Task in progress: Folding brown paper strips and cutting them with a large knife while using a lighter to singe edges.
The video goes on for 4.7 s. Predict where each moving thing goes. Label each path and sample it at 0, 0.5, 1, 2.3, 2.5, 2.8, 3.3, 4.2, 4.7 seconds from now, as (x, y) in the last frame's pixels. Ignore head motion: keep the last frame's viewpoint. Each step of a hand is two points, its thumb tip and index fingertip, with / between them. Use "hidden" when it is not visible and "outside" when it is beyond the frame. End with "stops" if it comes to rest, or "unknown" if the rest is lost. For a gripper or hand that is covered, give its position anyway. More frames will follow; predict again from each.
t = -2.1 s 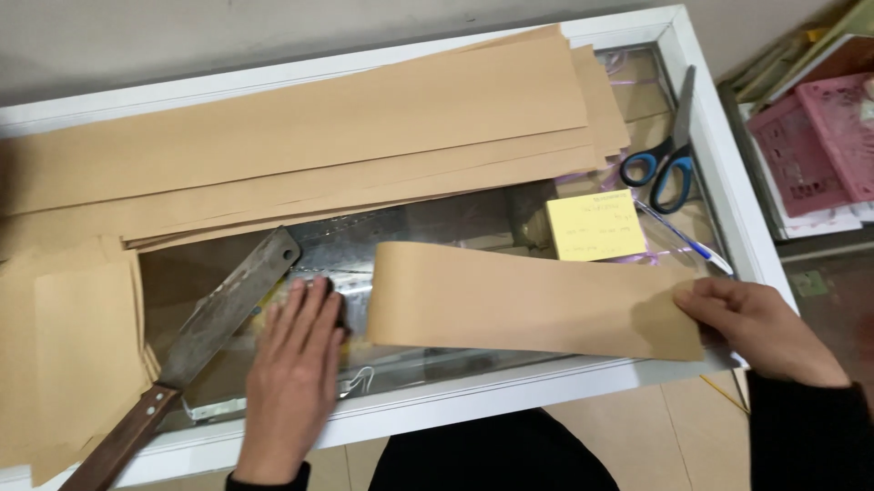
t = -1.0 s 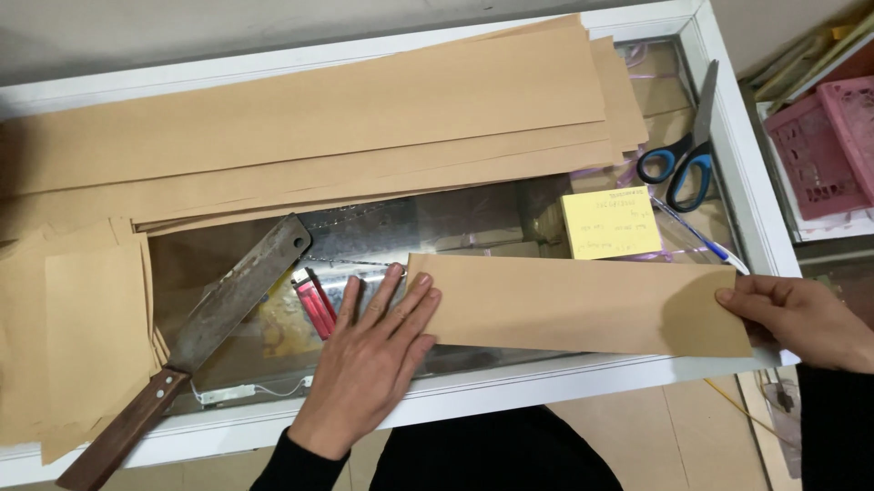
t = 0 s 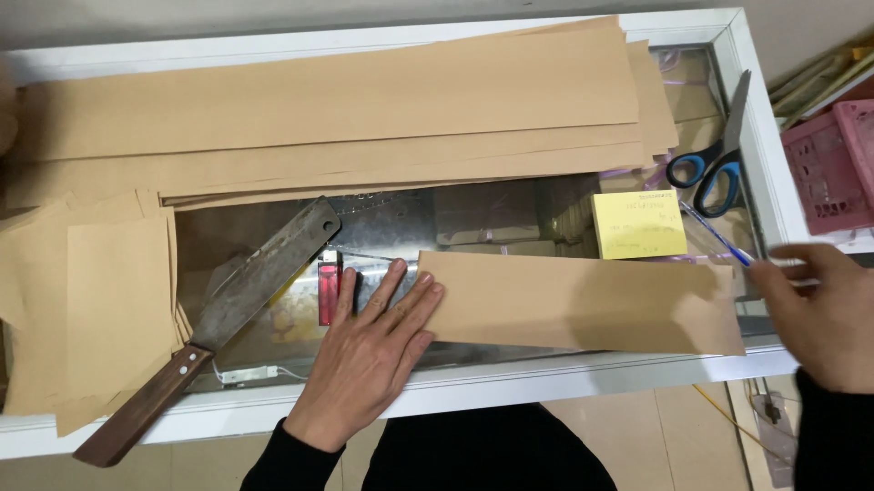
red lighter: (329, 286) (329, 286) (334, 277) (406, 239) (401, 230) (405, 266) (405, 325) (357, 312) (363, 342)
brown paper strip: (579, 303) (577, 301) (574, 300) (578, 298) (578, 300) (576, 299) (579, 301) (587, 323) (569, 346)
left hand: (432, 336)/(443, 284) (428, 331)/(434, 276) (343, 297)/(318, 256) (410, 248)/(407, 236) (405, 242)/(402, 226) (408, 285)/(403, 264) (407, 340)/(407, 317) (361, 320)/(340, 274) (423, 297)/(426, 315)
right hand: (751, 266)/(764, 254) (449, 299)/(449, 275) (432, 314)/(441, 276) (437, 321)/(436, 284) (436, 321)/(436, 284) (436, 317)/(433, 285) (438, 320)/(437, 285) (499, 314)/(509, 242) (536, 297)/(539, 300)

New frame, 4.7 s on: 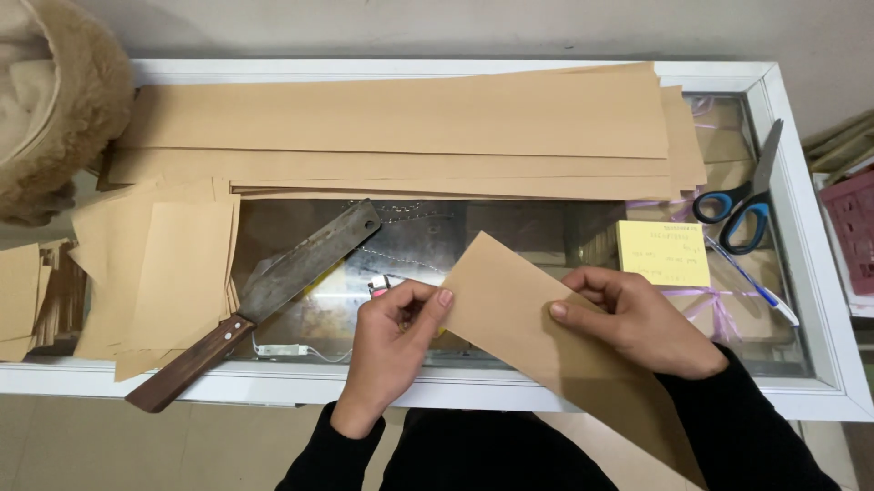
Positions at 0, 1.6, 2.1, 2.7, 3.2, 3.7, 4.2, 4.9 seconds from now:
large knife with wooden handle: (268, 293) (268, 293) (268, 293) (268, 293) (269, 298) (371, 291) (432, 285) (436, 284)
brown paper strip: (580, 357) hidden hidden (536, 360) (557, 313) (616, 308) (645, 324) (642, 322)
right hand: (553, 309)/(556, 314) (620, 366)/(603, 358) (616, 352)/(610, 350) (489, 328)/(496, 328) (537, 264)/(535, 282) (612, 254)/(596, 265) (647, 270)/(628, 278) (643, 271)/(632, 285)

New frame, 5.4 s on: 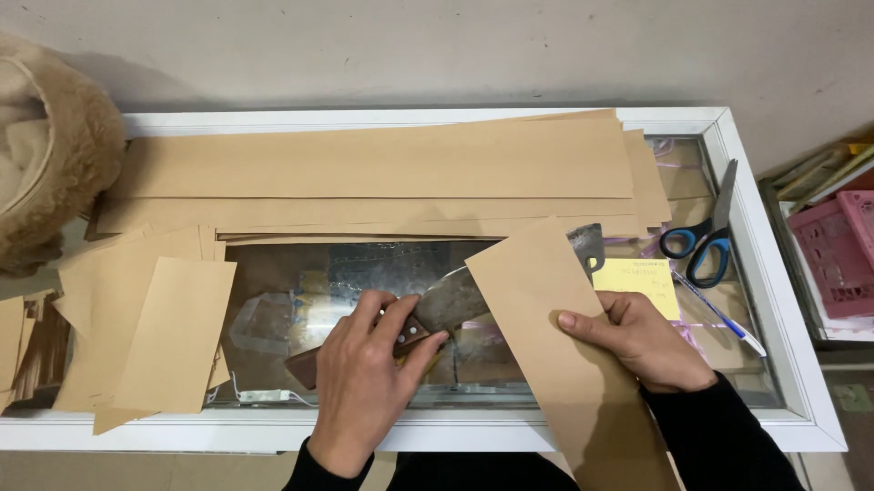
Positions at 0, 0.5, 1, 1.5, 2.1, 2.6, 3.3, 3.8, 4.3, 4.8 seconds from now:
large knife with wooden handle: (451, 303) (444, 302) (410, 319) (443, 307) (434, 312) (433, 312) (444, 315) (416, 318) (307, 275) (266, 297)
brown paper strip: (576, 366) (580, 362) (600, 365) (578, 372) (586, 368) (583, 374) (576, 392) (593, 394) (597, 390) (561, 320)
left hand: (441, 336)/(414, 302) (435, 333)/(408, 302) (394, 353)/(372, 319) (431, 338)/(409, 305) (423, 343)/(399, 310) (420, 341)/(398, 305) (439, 343)/(417, 308) (401, 349)/(379, 312) (302, 321)/(267, 292) (275, 331)/(239, 324)
right hand: (560, 320)/(550, 327) (561, 316)/(554, 330) (578, 318)/(572, 333) (552, 324)/(553, 341) (561, 320)/(574, 340) (558, 332)/(549, 342) (544, 354)/(528, 353) (558, 355)/(547, 358) (562, 355)/(557, 365) (517, 253)/(552, 268)

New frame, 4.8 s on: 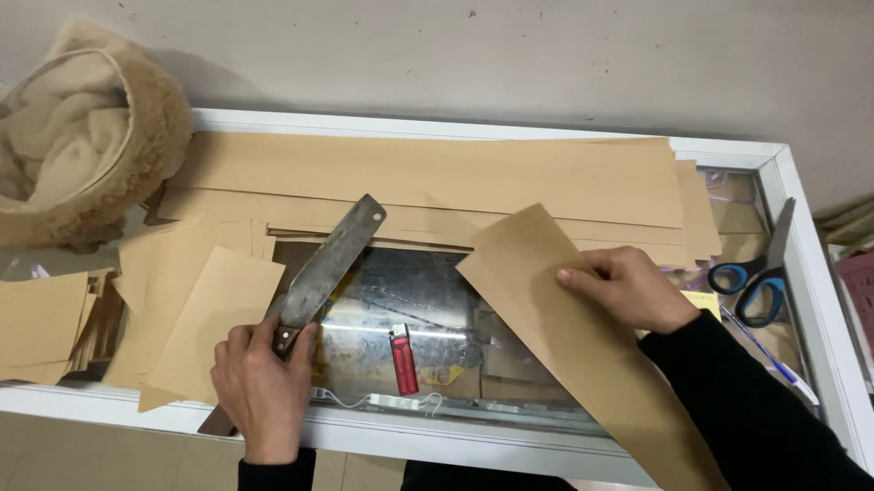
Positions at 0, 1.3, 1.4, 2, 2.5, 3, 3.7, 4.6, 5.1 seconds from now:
brown paper strip: (601, 348) (474, 330) (439, 325) (469, 333) (500, 342) (504, 343) (505, 346) (505, 346) (516, 346)
left hand: (312, 330)/(279, 320) (350, 292)/(333, 271) (317, 284)/(304, 273) (382, 319)/(378, 266) (535, 395)/(549, 341) (554, 407)/(537, 338) (458, 360)/(457, 311) (458, 359)/(458, 310) (471, 365)/(468, 318)
right hand: (560, 276)/(594, 294) (528, 336)/(493, 330) (572, 284)/(498, 317) (569, 352)/(570, 367) (572, 344)/(559, 367) (563, 352)/(568, 367) (566, 355)/(571, 367) (568, 356)/(573, 370) (581, 352)/(590, 371)

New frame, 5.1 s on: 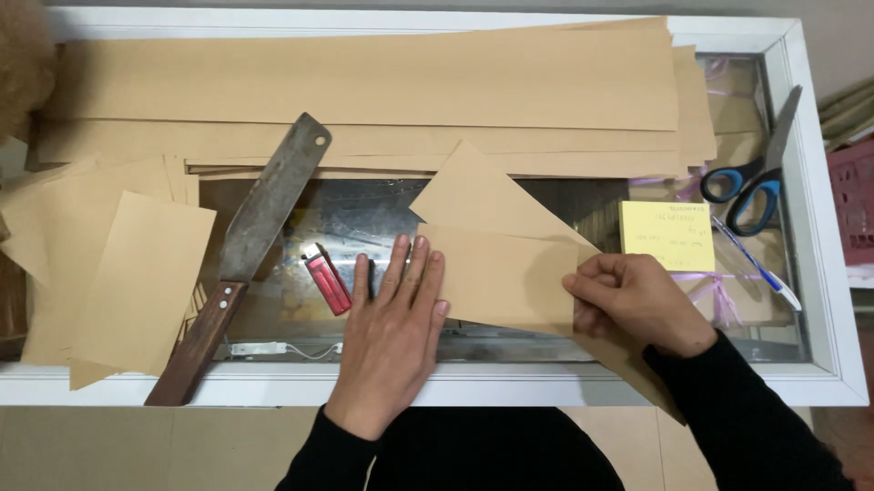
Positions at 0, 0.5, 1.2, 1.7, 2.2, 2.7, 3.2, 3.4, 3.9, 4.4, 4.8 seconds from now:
red lighter: (326, 278) (326, 278) (351, 272) (398, 260) (401, 204) (400, 250) (388, 305) (384, 312) (350, 302) (342, 324) (342, 324)
brown paper strip: (494, 278) (487, 276) (484, 275) (484, 272) (485, 274) (485, 274) (483, 274) (484, 277) (482, 273) (469, 275) (472, 308)
left hand: (445, 305)/(438, 253) (437, 310)/(432, 258) (358, 286)/(348, 260) (401, 271)/(402, 250) (404, 213)/(398, 203) (401, 260)/(400, 240) (392, 316)/(394, 299) (387, 322)/(384, 308) (358, 310)/(332, 256) (392, 291)/(377, 238) (381, 277)/(386, 291)
right hand: (564, 278)/(573, 296) (448, 284)/(447, 268) (421, 319)/(424, 273) (422, 336)/(425, 275) (426, 335)/(427, 276) (427, 338)/(427, 278) (428, 336)/(429, 277) (436, 326)/(440, 274) (474, 298)/(502, 224) (501, 277)/(509, 285) (487, 315)/(488, 327)

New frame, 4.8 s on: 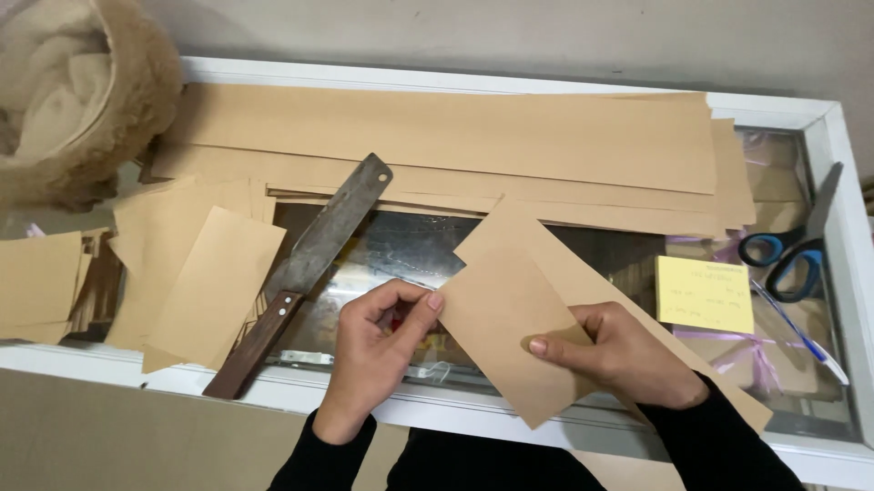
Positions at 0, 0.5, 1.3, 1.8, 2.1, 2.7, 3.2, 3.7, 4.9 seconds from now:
large knife with wooden handle: (307, 265) (309, 265) (416, 297) (419, 298) (454, 297) (476, 298) (448, 305) (473, 309) (470, 320)
brown paper strip: (516, 337) (548, 298) (624, 297) (621, 298) (583, 302) (569, 323) (588, 323) (563, 333) (566, 347)
left hand: (438, 298)/(440, 311) (318, 303)/(274, 267) (398, 336)/(379, 303) (401, 340)/(381, 304) (446, 330)/(420, 296) (469, 326)/(448, 292) (427, 340)/(407, 302) (469, 337)/(446, 301) (465, 350)/(442, 310)
right hand: (529, 346)/(529, 359) (561, 307)/(547, 307) (638, 300)/(618, 305) (631, 305)/(615, 308) (593, 313)/(582, 317) (581, 334)/(572, 339) (601, 336)/(597, 350) (574, 344)/(570, 357) (581, 359)/(569, 365)

